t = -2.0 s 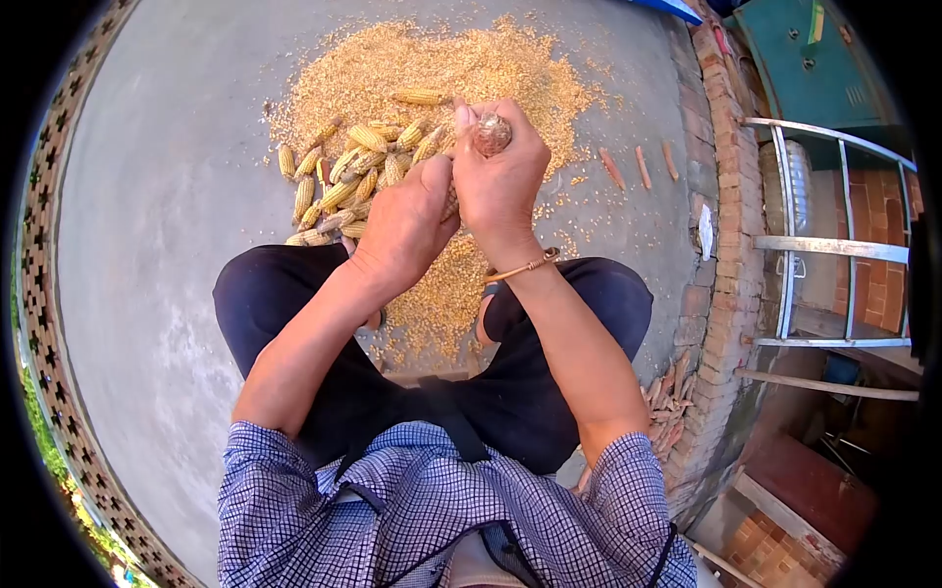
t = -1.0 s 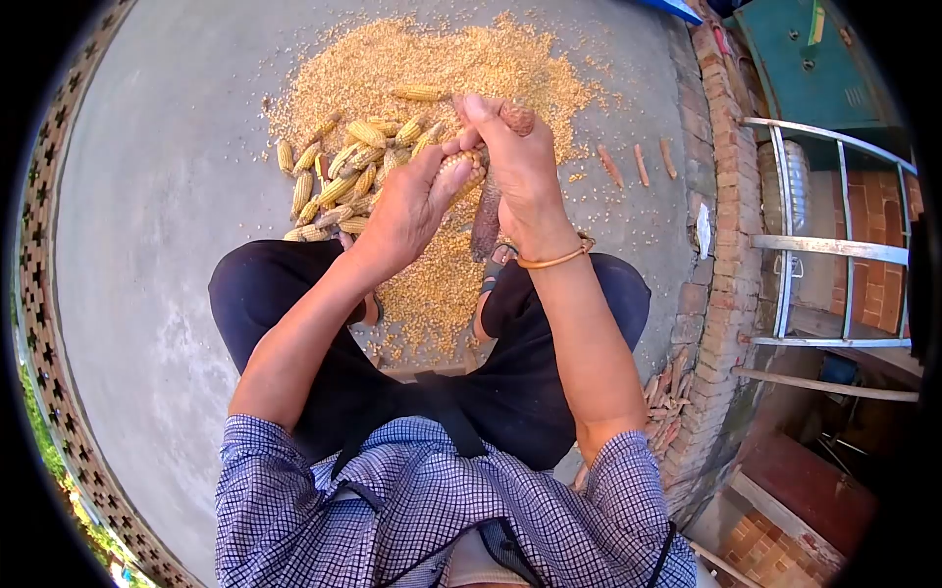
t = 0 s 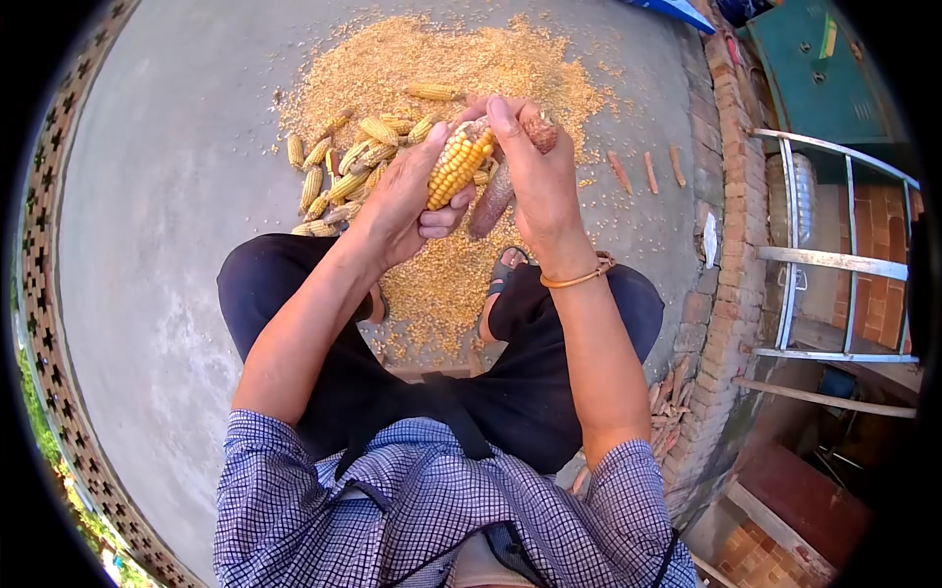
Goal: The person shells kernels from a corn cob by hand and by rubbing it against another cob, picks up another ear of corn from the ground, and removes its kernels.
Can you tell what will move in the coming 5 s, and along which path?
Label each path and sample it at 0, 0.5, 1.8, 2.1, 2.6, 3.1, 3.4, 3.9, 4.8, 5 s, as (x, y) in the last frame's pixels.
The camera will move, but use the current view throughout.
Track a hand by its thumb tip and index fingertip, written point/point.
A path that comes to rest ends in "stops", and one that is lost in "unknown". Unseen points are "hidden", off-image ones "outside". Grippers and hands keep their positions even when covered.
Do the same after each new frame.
partly shelled yellow corn ear: (458, 165) hidden (458, 163) (455, 160) (448, 157) (474, 188) (450, 161) (457, 167) (469, 178) (458, 160)
bare reddish corn cob: (509, 178) (477, 158) (498, 189) (493, 158) (489, 181) (506, 175) (500, 178) (473, 146) (497, 177) (499, 182)
left hand: (438, 122)/(478, 158) (460, 168)/(463, 188) (440, 127)/(476, 152) (464, 140)/(480, 132) (428, 120)/(467, 151) (475, 145)/(486, 143) (437, 126)/(468, 147) (475, 160)/(481, 171) (465, 139)/(481, 147) (443, 128)/(466, 156)
right hand: (489, 103)/(480, 115) (450, 138)/(473, 145) (481, 109)/(474, 112) (459, 119)/(469, 119) (466, 108)/(464, 104) (480, 107)/(476, 116) (467, 115)/(471, 108) (444, 129)/(470, 128) (477, 98)/(472, 110) (487, 97)/(474, 106)

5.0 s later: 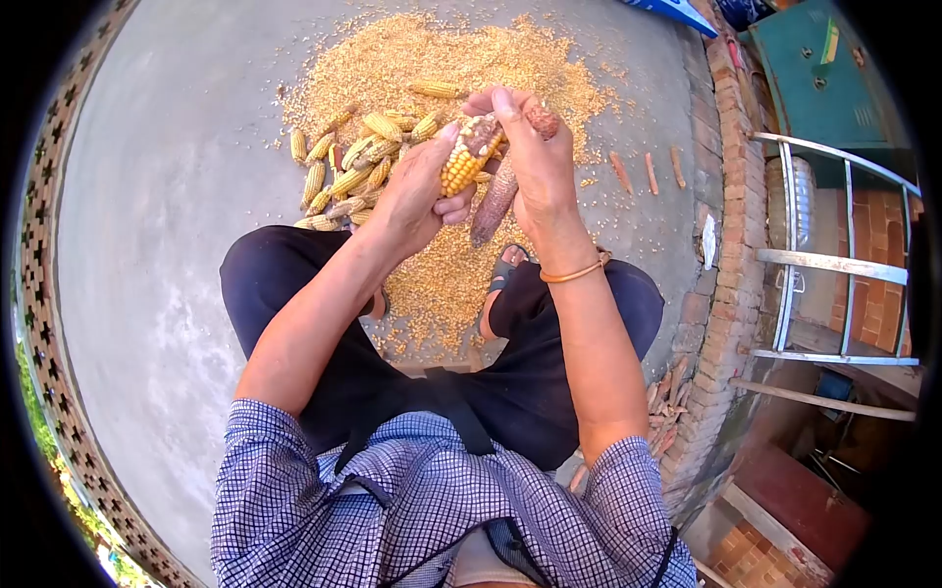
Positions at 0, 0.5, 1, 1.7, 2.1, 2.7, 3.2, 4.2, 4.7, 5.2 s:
partly shelled yellow corn ear: (468, 154) (463, 164) (459, 174) (450, 144) (450, 184) (455, 167) (459, 153) (463, 160) (465, 164) (469, 168)
bare reddish corn cob: (508, 176) (496, 135) (487, 180) (497, 169) (484, 134) (485, 142) (495, 168) (453, 163) (493, 176) (455, 157)
left hand: (454, 122)/(475, 151) (493, 147)/(498, 146) (460, 120)/(492, 130) (430, 112)/(467, 115) (446, 127)/(479, 134) (464, 130)/(485, 136) (442, 123)/(474, 129) (436, 119)/(472, 121) (454, 125)/(484, 133) (439, 131)/(470, 134)
right hand: (499, 93)/(485, 102) (466, 118)/(485, 132) (452, 125)/(473, 96) (457, 106)/(469, 99) (451, 119)/(476, 107) (446, 116)/(481, 101) (468, 95)/(472, 101) (421, 147)/(450, 104) (477, 88)/(465, 107) (415, 149)/(449, 132)

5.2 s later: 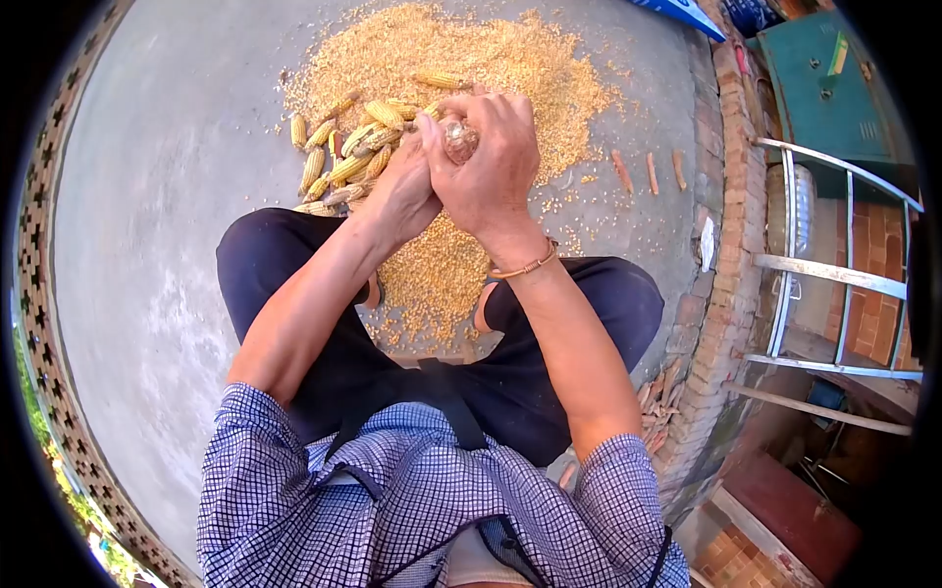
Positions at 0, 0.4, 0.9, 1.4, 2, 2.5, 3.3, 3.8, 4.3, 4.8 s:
partly shelled yellow corn ear: (471, 156) (475, 159) (466, 163) (462, 145) (456, 121) (468, 164) (467, 147) (464, 148) (460, 149) hidden
bare reddish corn cob: (458, 144) (501, 168) (489, 178) (501, 172) (473, 145) (501, 167) (499, 164) (468, 135) (494, 176) (488, 173)
left hand: (442, 117)/(473, 122) (475, 119)/(502, 127) (467, 116)/(497, 118) (477, 131)/(499, 125) (441, 95)/(481, 101) (467, 116)/(496, 125) (452, 115)/(486, 120) (462, 131)/(488, 129) (458, 108)/(487, 108) (483, 136)/(497, 133)
right hand: (418, 134)/(452, 118) (502, 77)/(489, 86) (476, 95)/(492, 96) (500, 92)/(495, 116) (425, 125)/(469, 78) (472, 81)/(480, 101) (469, 82)/(471, 84) (431, 118)/(464, 124) (463, 105)/(474, 90) (459, 95)/(481, 111)

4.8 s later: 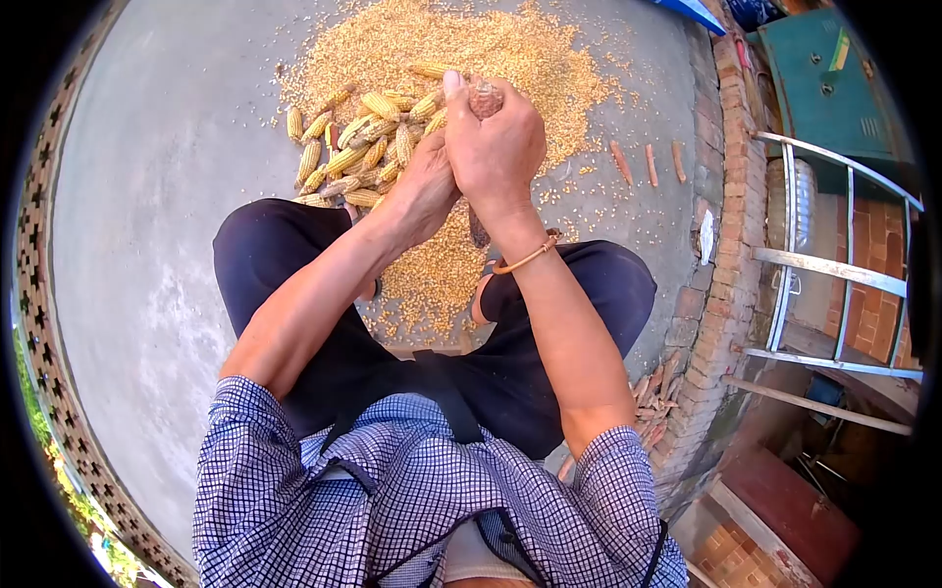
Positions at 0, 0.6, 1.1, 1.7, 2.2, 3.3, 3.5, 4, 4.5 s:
partly shelled yellow corn ear: hidden hidden (476, 140) (478, 143) (480, 145) (468, 185) (466, 154) (457, 165) (449, 176)
bare reddish corn cob: (483, 162) (455, 137) (493, 168) (457, 145) (524, 168) (506, 130) (525, 161) (472, 138) (485, 148)
left hand: (477, 124)/(492, 121) (446, 101)/(478, 105) (460, 111)/(487, 117) (449, 124)/(479, 123) (466, 110)/(496, 133) (477, 136)/(490, 162) (457, 120)/(484, 145) (471, 131)/(490, 148) (463, 133)/(486, 147)
right hand: (453, 83)/(476, 99) (418, 107)/(446, 91) (516, 61)/(487, 85) (423, 113)/(446, 105) (522, 68)/(505, 95) (465, 104)/(490, 138) (524, 81)/(496, 104) (436, 111)/(468, 126) (436, 137)/(461, 119)

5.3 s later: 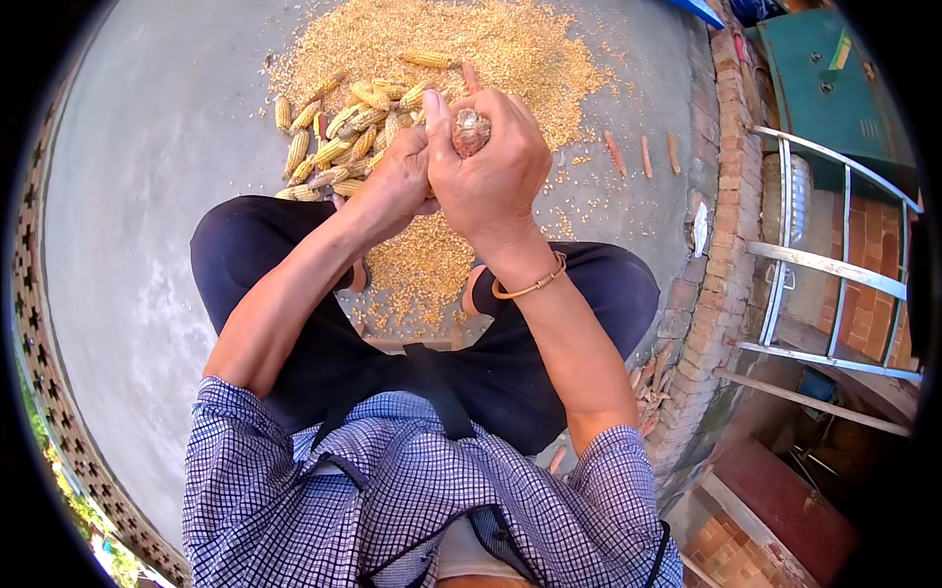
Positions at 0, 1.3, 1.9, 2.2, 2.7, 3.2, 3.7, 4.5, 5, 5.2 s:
partly shelled yellow corn ear: hidden hidden hidden (430, 147) (433, 136) (437, 125) hidden hidden (460, 149) (451, 142)
bare reddish corn cob: (469, 137) (445, 157) (465, 159) (467, 169) (438, 121) (478, 164) (457, 173) (448, 169) (472, 186) (490, 176)
left hand: (458, 129)/(474, 156) (444, 109)/(470, 105) (457, 111)/(479, 115) (438, 97)/(464, 96) (444, 115)/(469, 122) (429, 89)/(464, 93) (446, 117)/(476, 125) (434, 106)/(466, 110) (458, 105)/(490, 116) (442, 100)/(477, 113)
right hand: (437, 106)/(465, 123) (408, 130)/(429, 97) (441, 73)/(447, 91) (424, 102)/(438, 85) (395, 91)/(426, 101) (467, 81)/(450, 77) (417, 101)/(437, 114) (394, 148)/(412, 115) (490, 79)/(458, 81) (496, 84)/(472, 83)

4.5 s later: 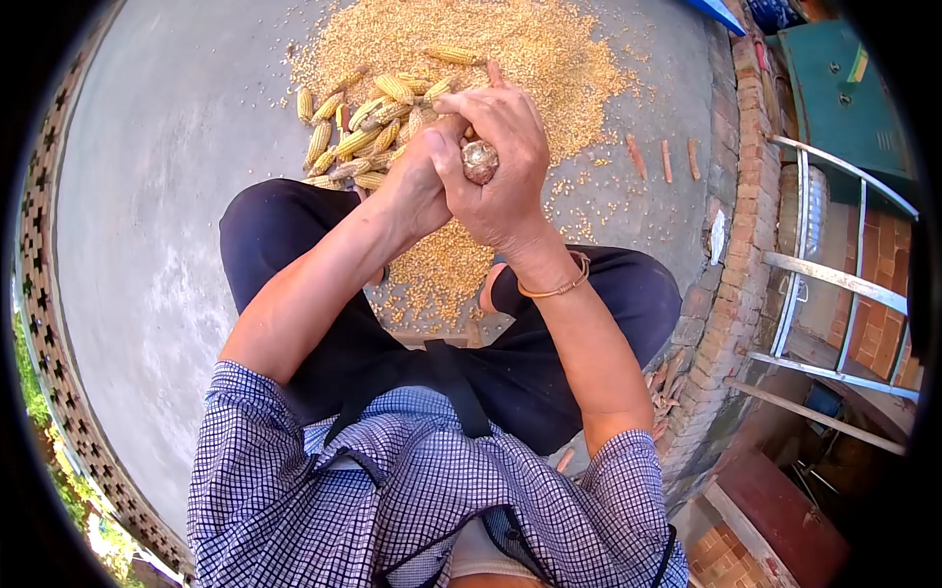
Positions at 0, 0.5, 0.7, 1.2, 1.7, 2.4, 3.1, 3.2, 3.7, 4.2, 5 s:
partly shelled yellow corn ear: hidden (490, 146) (480, 138) (501, 145) (522, 152) (508, 155) (500, 149) (500, 157) (518, 150) (511, 153) (482, 133)
bare reddish corn cob: (480, 165) (503, 183) (521, 174) (513, 168) (536, 182) (518, 186) (520, 183) (520, 186) (512, 194) (512, 211) (548, 172)
left hand: (466, 101)/(497, 107) (489, 101)/(520, 114) (473, 96)/(508, 110) (487, 105)/(509, 132) (525, 119)/(528, 153) (513, 118)/(515, 133) (487, 99)/(522, 145) (498, 100)/(524, 133) (525, 116)/(533, 160) (532, 151)/(522, 156) (478, 85)/(515, 127)
right hand: (426, 141)/(445, 109) (525, 78)/(491, 78) (531, 83)/(505, 80) (482, 104)/(477, 103) (589, 76)/(548, 79) (541, 93)/(521, 100) (543, 85)/(507, 96) (527, 87)/(500, 116) (566, 87)/(525, 92) (541, 91)/(523, 99) (553, 73)/(532, 99)

